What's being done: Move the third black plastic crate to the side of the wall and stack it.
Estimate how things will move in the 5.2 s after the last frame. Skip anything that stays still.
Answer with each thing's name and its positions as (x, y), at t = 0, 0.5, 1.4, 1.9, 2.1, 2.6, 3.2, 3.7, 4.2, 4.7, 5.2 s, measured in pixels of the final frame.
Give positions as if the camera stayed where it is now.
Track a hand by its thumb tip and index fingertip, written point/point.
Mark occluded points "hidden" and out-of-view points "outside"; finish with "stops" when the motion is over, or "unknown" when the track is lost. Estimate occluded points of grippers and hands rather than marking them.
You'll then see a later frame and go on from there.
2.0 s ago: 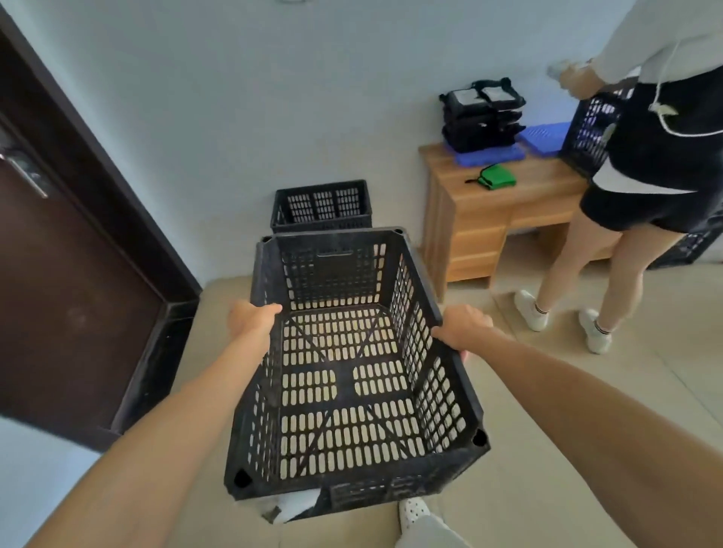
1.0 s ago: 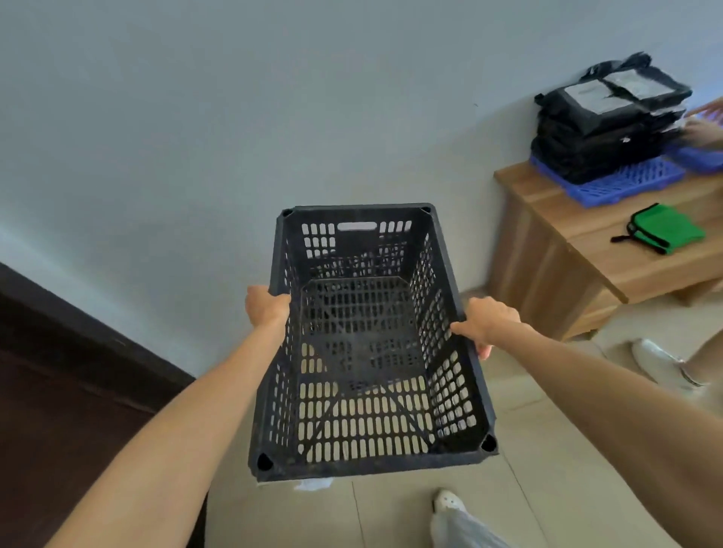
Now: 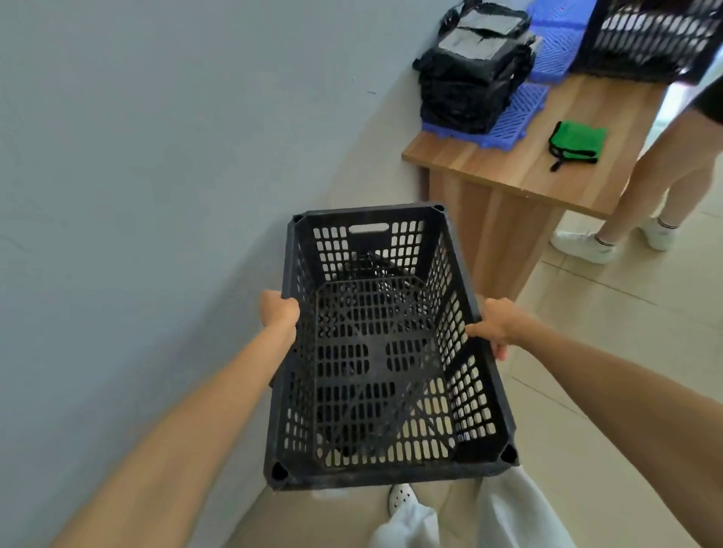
black plastic crate: (382, 345) (339, 325) (335, 318) (356, 302) (355, 300) (354, 300) (345, 299) (334, 297) stops
left hand: (287, 308)/(287, 305) (286, 247)/(293, 244) (312, 284)/(304, 261) (375, 357)/(376, 364) (368, 387)/(357, 375) (360, 383)/(356, 373) (309, 388)/(312, 395) (248, 359)/(260, 353) (248, 359)/(259, 357) (250, 314)/(252, 294) (274, 297)/(256, 263)
right hand: (465, 327)/(483, 338) (408, 366)/(418, 390) (383, 322)/(414, 347) (388, 361)/(388, 343) (384, 353)/(378, 333) (379, 352)/(371, 328) (335, 386)/(341, 371) (251, 415)/(254, 379) (248, 418)/(251, 383) (297, 257)/(281, 238) (319, 248)/(283, 232)

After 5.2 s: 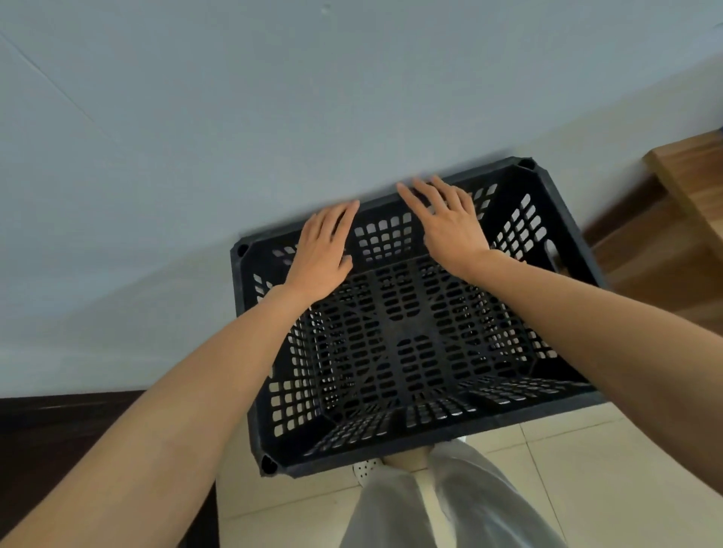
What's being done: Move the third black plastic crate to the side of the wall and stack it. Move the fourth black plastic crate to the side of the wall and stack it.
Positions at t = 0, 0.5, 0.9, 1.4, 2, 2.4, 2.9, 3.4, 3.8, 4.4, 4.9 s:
black plastic crate: (412, 316) (408, 316) (390, 328) (383, 318) (394, 323) (436, 289) stops
left hand: (346, 256)/(351, 204) (351, 254)/(344, 205) (476, 224)/(502, 180) (564, 226)/(569, 208) (597, 329)/(630, 308) outside unknown
right hand: (436, 232)/(408, 183) (431, 234)/(398, 187) (544, 230)/(566, 180) (567, 273)/(573, 260) (635, 387)/(666, 353) outside unknown

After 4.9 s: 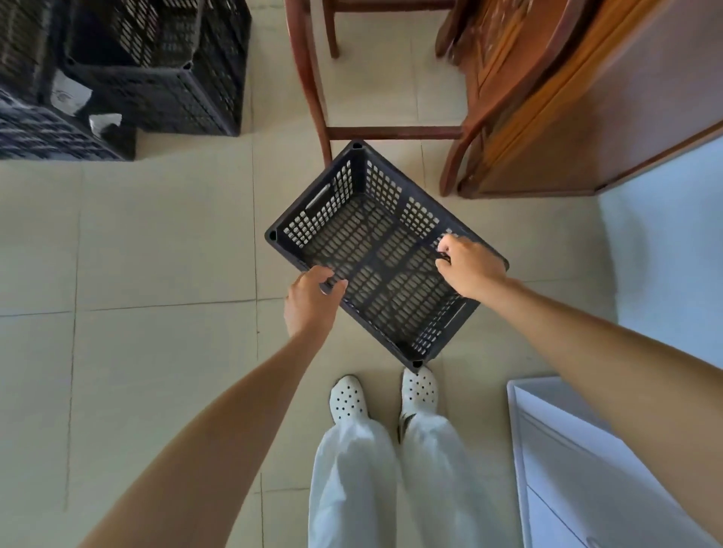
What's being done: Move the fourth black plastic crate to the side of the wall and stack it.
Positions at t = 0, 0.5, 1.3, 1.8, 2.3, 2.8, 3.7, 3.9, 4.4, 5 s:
black plastic crate: (382, 254) (379, 260) (351, 284) (188, 390) outside outside hidden hidden hidden hidden
left hand: (342, 278)/(330, 270) (358, 277)/(306, 273) (286, 291)/(258, 321) outside outside unknown
right hand: (441, 253)/(442, 245) (432, 229)/(440, 193) (394, 224)/(419, 198) (149, 299)/(178, 274) outside unknown

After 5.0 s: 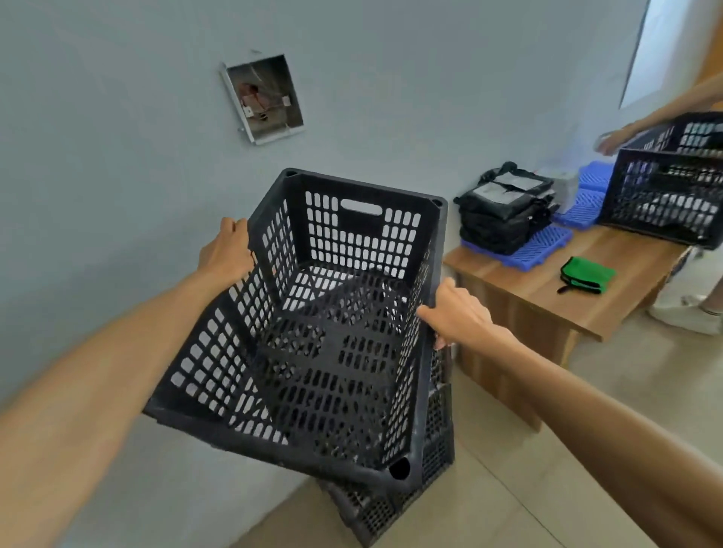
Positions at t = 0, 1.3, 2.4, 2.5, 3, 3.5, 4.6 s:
black plastic crate: (322, 328) (301, 304) (308, 294) (317, 292) (335, 289) (346, 278) (349, 269)
left hand: (240, 250)/(243, 229) (292, 226)/(298, 214) (318, 243)/(324, 233) (321, 244)/(324, 239) (331, 287)/(317, 283) (339, 276)/(332, 259) (228, 321)/(232, 317)
right hand: (423, 306)/(440, 304) (339, 263)/(356, 289) (331, 272)/(345, 277) (343, 276)/(351, 270) (364, 280)/(355, 266) (374, 267)/(352, 257) (274, 326)/(273, 311)

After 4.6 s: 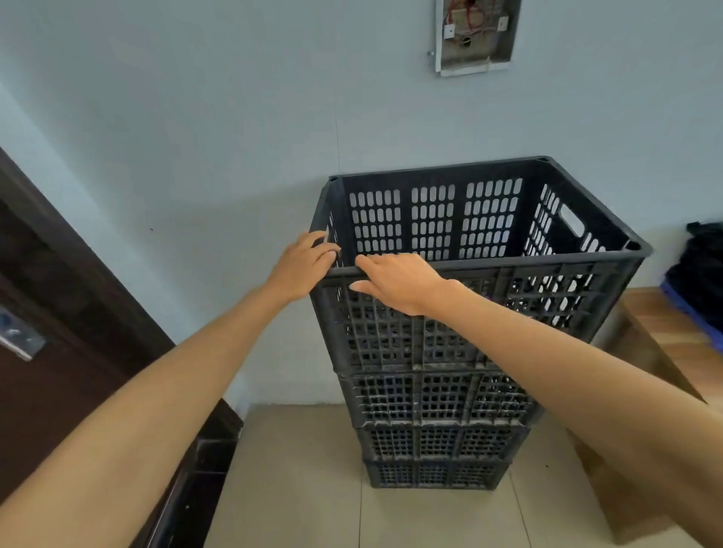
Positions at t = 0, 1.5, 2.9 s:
black plastic crate: (463, 260) (447, 261) (452, 260)
left hand: (325, 253)/(333, 251) (353, 214)/(352, 170) (568, 170)/(572, 187)
right hand: (353, 282)/(364, 266) (387, 201)/(373, 169) (574, 214)/(573, 165)

